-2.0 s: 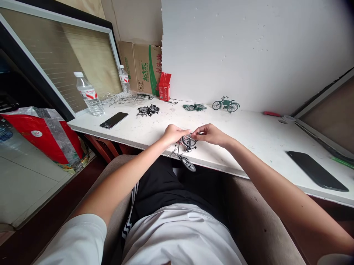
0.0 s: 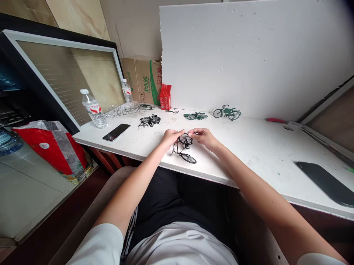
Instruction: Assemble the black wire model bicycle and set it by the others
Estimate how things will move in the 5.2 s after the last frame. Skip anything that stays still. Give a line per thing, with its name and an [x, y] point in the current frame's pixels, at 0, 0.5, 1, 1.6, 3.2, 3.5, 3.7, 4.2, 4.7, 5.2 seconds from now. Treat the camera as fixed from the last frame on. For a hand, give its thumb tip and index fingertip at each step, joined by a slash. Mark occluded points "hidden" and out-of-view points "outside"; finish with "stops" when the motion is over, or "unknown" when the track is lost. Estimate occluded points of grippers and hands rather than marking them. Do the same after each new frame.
black wire model bicycle: [184, 148] [184, 148] [184, 148] [184, 149] [183, 149] [182, 146] [174, 141] [168, 143] stops

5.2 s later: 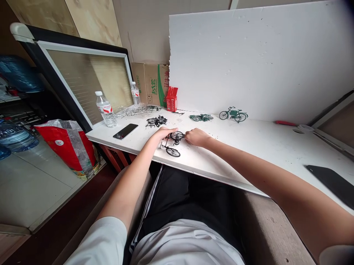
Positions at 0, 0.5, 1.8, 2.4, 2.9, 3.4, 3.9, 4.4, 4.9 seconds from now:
black wire model bicycle: [173, 144] [173, 147] [174, 149] stops
right hand: [188, 138]/[190, 141] [190, 134]/[189, 136] [186, 137]/[186, 140] [187, 138]/[186, 140] [186, 138]/[186, 140] [183, 133]/[187, 141] [183, 135]/[184, 137] [186, 129]/[183, 139] [181, 137]/[184, 140]

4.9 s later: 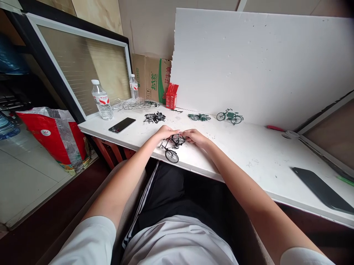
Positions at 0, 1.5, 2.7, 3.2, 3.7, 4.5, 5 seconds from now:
left hand: [184, 132]/[170, 134] [186, 134]/[182, 135] stops

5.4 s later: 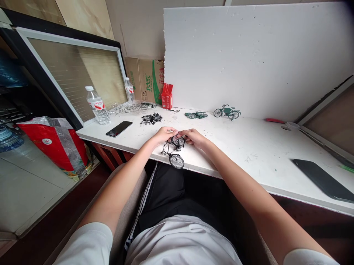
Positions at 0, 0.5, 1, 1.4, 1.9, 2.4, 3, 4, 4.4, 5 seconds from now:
black wire model bicycle: [175, 151] [178, 152] [178, 149] [179, 148] [182, 146] [186, 143] stops
small screwdriver: hidden hidden hidden hidden [199, 133] hidden hidden hidden hidden [195, 117]
right hand: [179, 134]/[179, 137] [179, 134]/[181, 137] [184, 128]/[181, 130] [189, 130]/[187, 129] [196, 129]/[192, 116] [182, 135]/[184, 132] [183, 135]/[184, 133] [184, 136]/[185, 133] [184, 136]/[185, 134] [193, 115]/[194, 117]

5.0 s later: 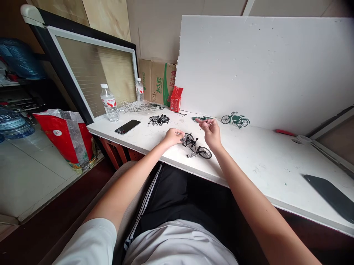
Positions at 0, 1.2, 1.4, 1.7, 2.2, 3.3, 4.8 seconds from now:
small screwdriver: [205, 122] [196, 130] stops
right hand: [203, 120]/[204, 122] [195, 126]/[196, 127] stops

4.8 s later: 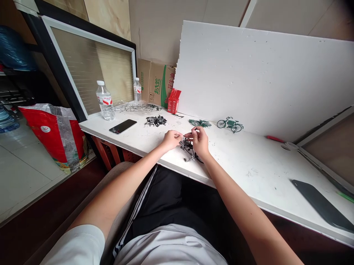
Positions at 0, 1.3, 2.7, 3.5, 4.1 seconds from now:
black wire model bicycle: [189, 149] [190, 149] [191, 151] [193, 146] [193, 141]
small screwdriver: [191, 133] [189, 135] [189, 137] [195, 132] [198, 130]
left hand: [184, 137]/[183, 137] [184, 136]/[183, 136] [185, 139]/[184, 139] [186, 133]/[182, 127] [189, 129]/[186, 127]
right hand: [192, 130]/[192, 131] [190, 130]/[190, 133] [191, 130]/[191, 130] [198, 131]/[198, 127] [201, 132]/[200, 130]

